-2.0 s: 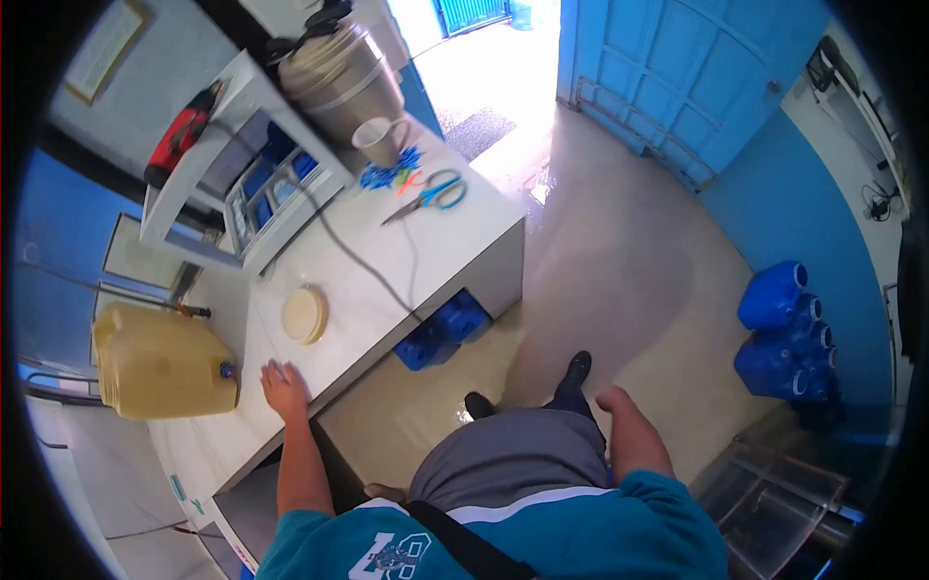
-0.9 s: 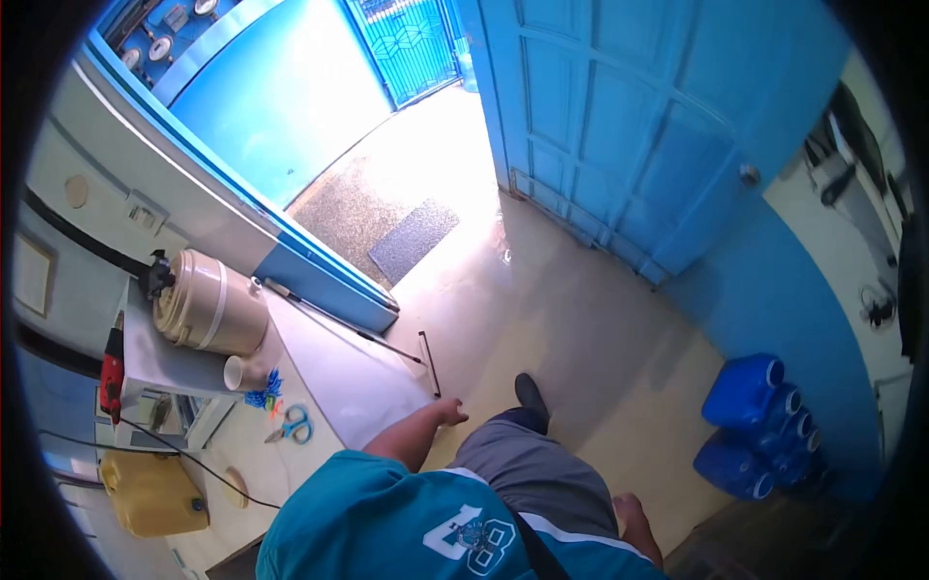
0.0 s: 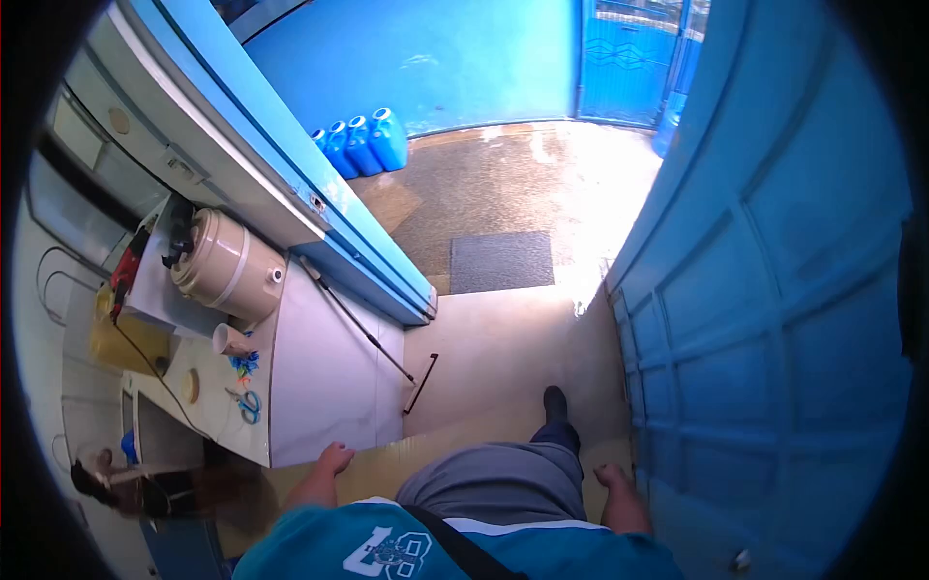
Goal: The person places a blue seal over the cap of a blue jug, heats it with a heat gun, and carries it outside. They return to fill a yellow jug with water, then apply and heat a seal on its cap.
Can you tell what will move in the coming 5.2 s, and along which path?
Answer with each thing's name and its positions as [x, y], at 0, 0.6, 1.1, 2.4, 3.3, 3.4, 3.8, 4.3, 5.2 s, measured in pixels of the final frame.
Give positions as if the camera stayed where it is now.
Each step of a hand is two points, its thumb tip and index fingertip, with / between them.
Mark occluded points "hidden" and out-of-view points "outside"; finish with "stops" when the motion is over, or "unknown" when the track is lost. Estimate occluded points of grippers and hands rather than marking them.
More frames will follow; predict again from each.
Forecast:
left hand: [355, 451]/[343, 446] [414, 520]/[400, 518] outside outside outside outside outside [263, 573]/[275, 570] [231, 548]/[244, 547]
right hand: [594, 469]/[601, 465] [585, 344]/[589, 342] [486, 436]/[485, 425] [290, 508]/[291, 500] [246, 543]/[245, 536] [249, 553]/[248, 547] outside outside outside

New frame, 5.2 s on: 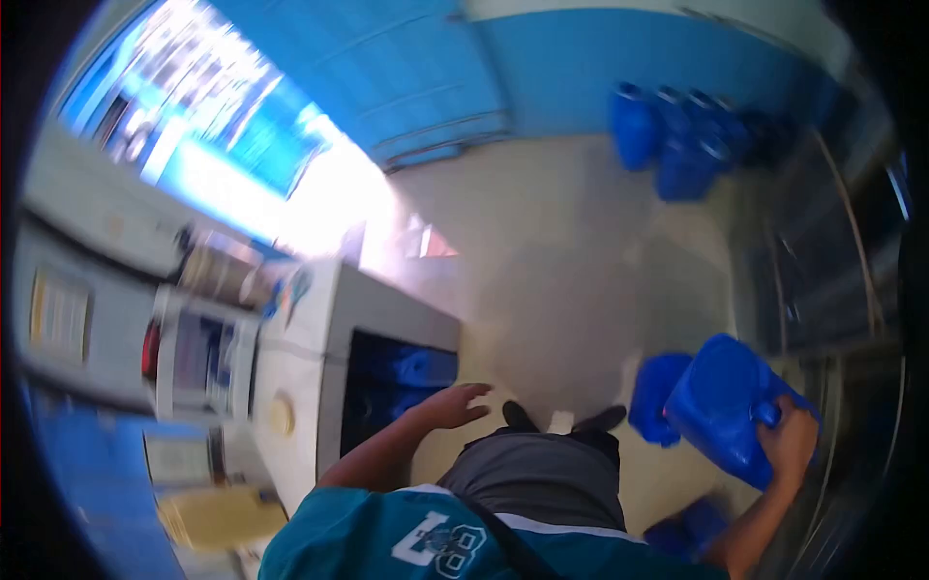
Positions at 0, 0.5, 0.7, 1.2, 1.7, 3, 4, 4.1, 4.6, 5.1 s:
blue jug with orange spigot: [733, 409] [344, 262] [288, 260] [257, 227] [226, 246] [188, 328] stops
blue plastic cap seal: hidden hidden hidden hidden hidden hidden [157, 385] [148, 361] [155, 326] [171, 302]
left hand: [487, 411]/[488, 389] [331, 425]/[323, 402] [302, 431]/[291, 413] [186, 305]/[169, 293] [172, 374]/[153, 359] [225, 330]/[218, 333] [165, 385]/[141, 393] [165, 364]/[135, 367] [167, 342]/[158, 340] [173, 341]/[147, 320]
right hand: [768, 425]/[780, 406] [310, 274]/[343, 231] [227, 207]/[247, 187] [214, 193]/[223, 180] [185, 212]/[193, 194] [151, 324]/[155, 316] [141, 352]/[134, 331] [150, 364]/[143, 344] [148, 329]/[159, 320] [170, 301]/[170, 293]

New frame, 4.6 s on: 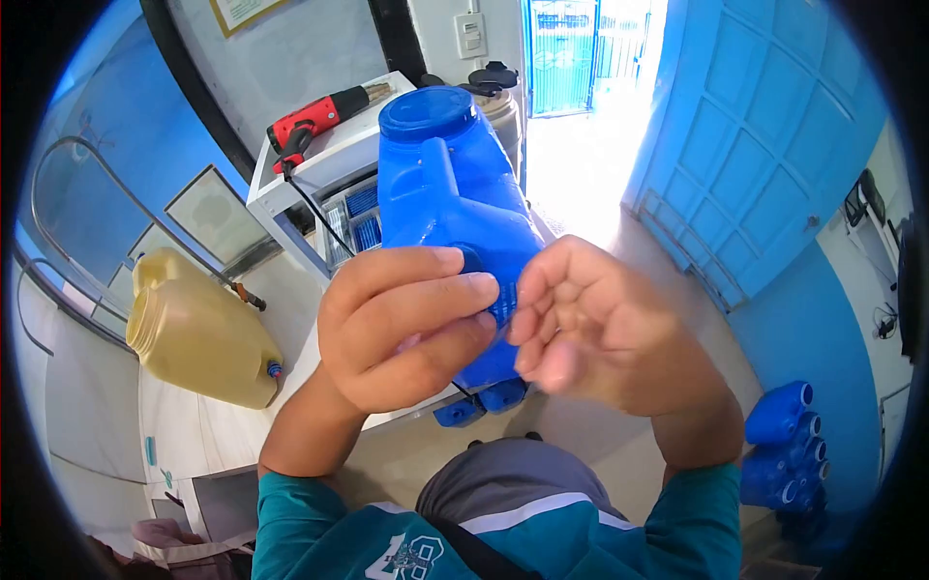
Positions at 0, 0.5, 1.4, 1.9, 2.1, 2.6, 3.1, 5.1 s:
blue plastic cap seal: [502, 302] [550, 268] [471, 245] [451, 249] [473, 207] [455, 265] [455, 274] [457, 275]
red and black heat gun: [314, 120] [314, 120] [314, 120] [314, 120] [314, 120] [314, 120] [314, 120] outside
left hand: [472, 328]/[471, 326] [460, 304]/[474, 233] [468, 300]/[420, 215] [466, 301]/[408, 215] [459, 302]/[406, 216] [461, 300]/[396, 222] [476, 320]/[424, 233] [256, 377]/[199, 321]
right hand: [535, 362]/[527, 305] [556, 270]/[566, 252] [500, 259]/[511, 239] [479, 275]/[487, 256] [492, 221]/[508, 204] [463, 248]/[480, 228] [480, 319]/[476, 253] unknown

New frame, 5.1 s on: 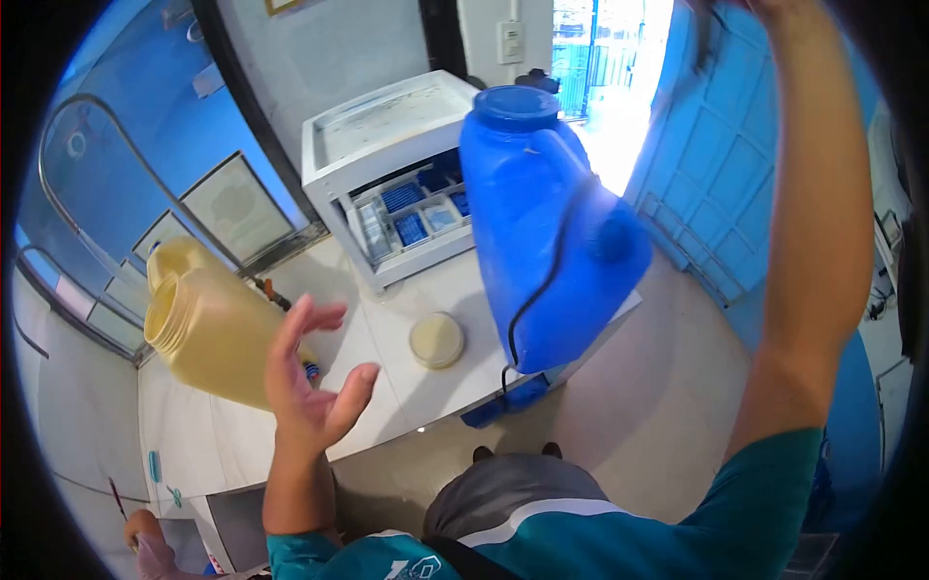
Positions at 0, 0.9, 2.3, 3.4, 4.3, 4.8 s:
red and black heat gun: [711, 17] [741, 367] [705, 365] [790, 119] [340, 105] [353, 104]
left hand: [371, 361]/[304, 293] [597, 266]/[661, 181] [580, 291]/[653, 184] [681, 330]/[709, 162] [332, 113]/[338, 116] [338, 108]/[317, 101]

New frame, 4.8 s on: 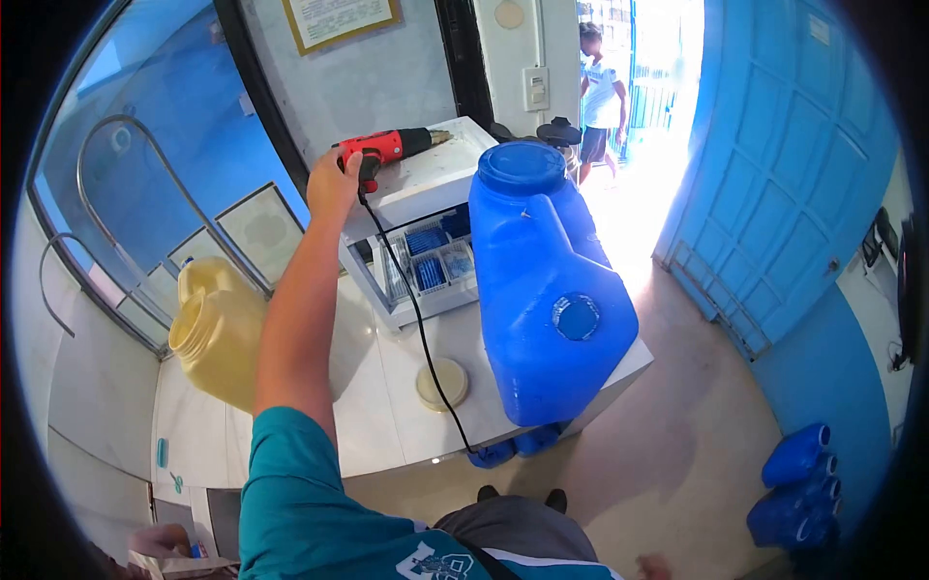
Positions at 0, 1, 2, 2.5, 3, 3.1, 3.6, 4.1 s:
blue jug with orange spigot: [546, 287] [546, 287] [546, 287] [546, 287] [548, 296] [561, 290] [597, 267] [557, 279]
left hand: [358, 158]/[339, 148] outside [353, 509]/[345, 488] [373, 470]/[362, 438] stops
right hand: [641, 547]/[646, 547] [618, 485]/[623, 480] [398, 429]/[394, 420] [555, 245]/[577, 217] [605, 236]/[599, 203] [621, 228]/[617, 196] [643, 208]/[659, 198] [579, 223]/[583, 178]

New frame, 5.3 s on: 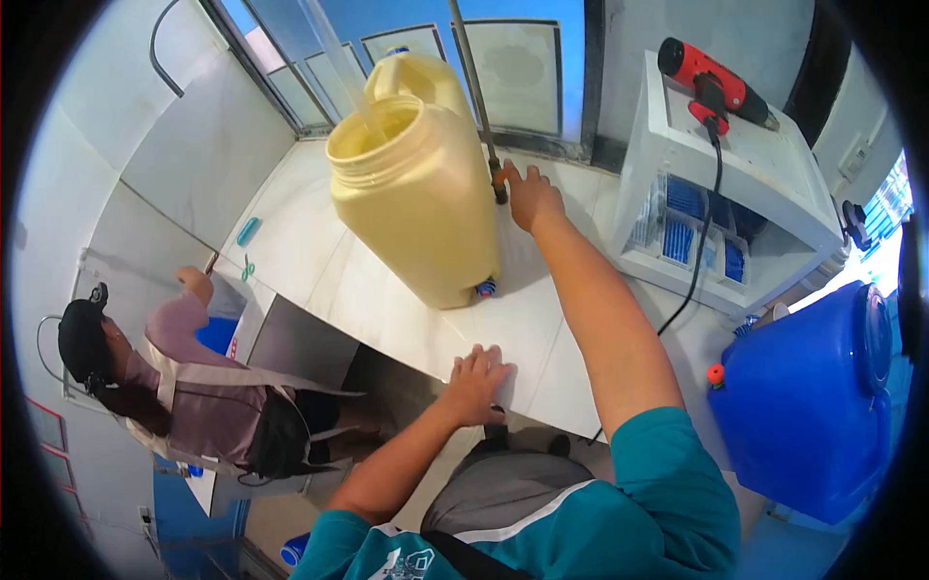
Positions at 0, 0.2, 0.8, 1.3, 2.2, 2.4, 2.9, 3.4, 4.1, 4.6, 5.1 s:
left hand: [498, 410]/[509, 367] [508, 351]/[503, 333] [477, 279]/[503, 287] [480, 273]/[499, 289] [509, 348]/[505, 331] stops
right hand: [518, 193]/[513, 166] [517, 186]/[510, 167] [504, 249]/[506, 221] [682, 391]/[684, 380] [517, 213]/[525, 191] [518, 204]/[538, 189] [510, 187]/[509, 167] [720, 338]/[719, 326] [652, 358]/[653, 347] [528, 222]/[529, 199] [503, 181]/[511, 157]

